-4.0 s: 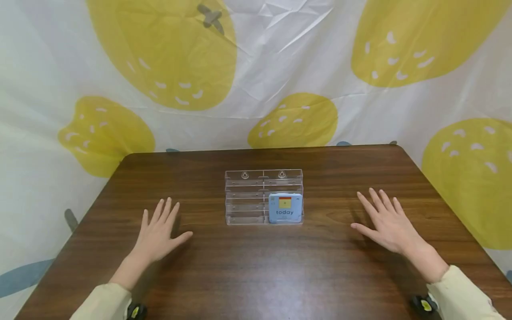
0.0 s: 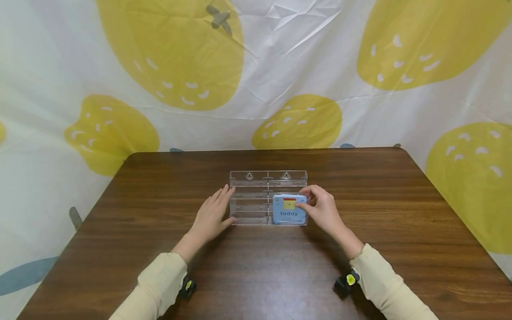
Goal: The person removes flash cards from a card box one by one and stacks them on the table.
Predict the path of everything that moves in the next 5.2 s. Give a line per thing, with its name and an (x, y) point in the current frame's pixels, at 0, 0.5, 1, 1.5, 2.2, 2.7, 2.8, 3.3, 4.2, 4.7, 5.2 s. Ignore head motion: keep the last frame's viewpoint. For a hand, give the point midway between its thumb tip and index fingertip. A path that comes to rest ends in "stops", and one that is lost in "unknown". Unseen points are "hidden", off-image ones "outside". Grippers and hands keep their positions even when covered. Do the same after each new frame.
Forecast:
blue "today" flash card: (290, 210) (291, 208) (291, 204) (290, 200) (281, 210) (276, 226) (276, 229) (275, 245) (275, 259) stops
right hand: (299, 197) (302, 195) (304, 190) (304, 186) (297, 195) (291, 208) (291, 210) (288, 225) (287, 238) stops

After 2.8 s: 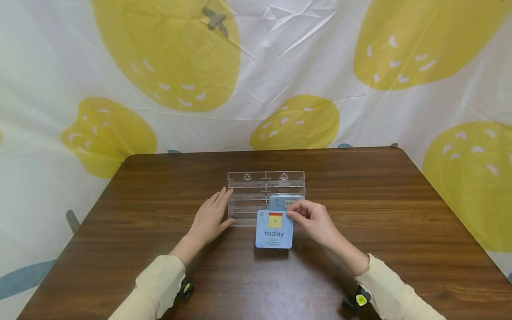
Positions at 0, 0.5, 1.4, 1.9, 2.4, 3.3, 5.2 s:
blue "today" flash card: (274, 229) (273, 246) (273, 260) stops
right hand: (289, 211) (286, 226) (286, 238) (287, 240) (288, 240) (299, 231) (300, 199)

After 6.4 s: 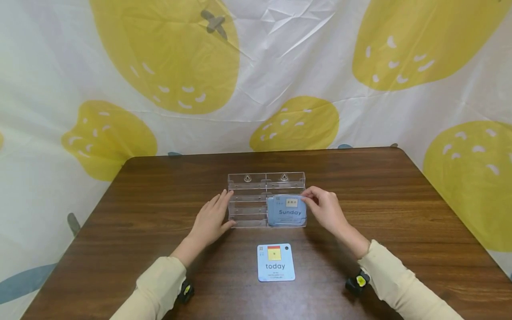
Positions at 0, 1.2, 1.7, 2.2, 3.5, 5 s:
blue "Sunday" flash card: (289, 210) (286, 203) (285, 212) (287, 228) (278, 258) (276, 262)
right hand: (301, 195) (302, 188) (300, 196) (299, 209) (289, 235) (287, 239)

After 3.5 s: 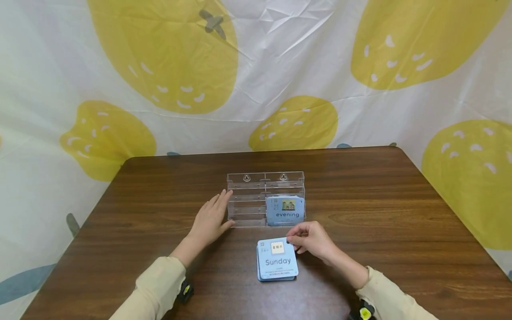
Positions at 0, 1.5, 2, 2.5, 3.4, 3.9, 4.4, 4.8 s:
right hand: (288, 235) (286, 239) (287, 239) (295, 227) (306, 199) (306, 195) (302, 199) (301, 199)

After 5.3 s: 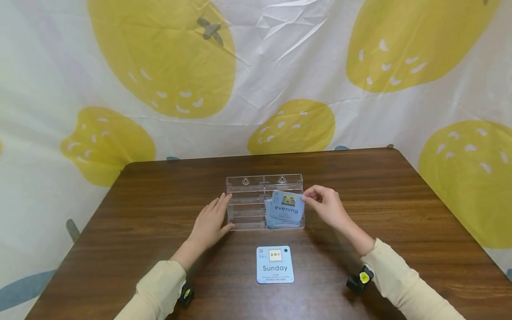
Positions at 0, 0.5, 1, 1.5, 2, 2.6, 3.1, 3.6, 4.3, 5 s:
blue "evening" flash card: (286, 208) (287, 206) (288, 219) (285, 242) (279, 252) (275, 260) stops
right hand: (303, 195) (306, 193) (306, 205) (298, 221) (292, 231) (289, 239) (288, 241) (290, 240) (295, 235) (300, 216)

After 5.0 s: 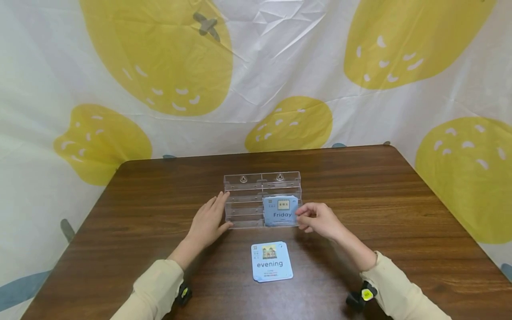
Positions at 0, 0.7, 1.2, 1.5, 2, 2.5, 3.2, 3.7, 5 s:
blue "Friday" flash card: (282, 211) (282, 211) (282, 211) (282, 211) (282, 212) (283, 210) (284, 203) (280, 202) (274, 247)
right hand: (298, 214) (300, 201) (299, 198) (296, 200) (294, 200) (297, 196) (299, 189) (298, 188) (289, 226)

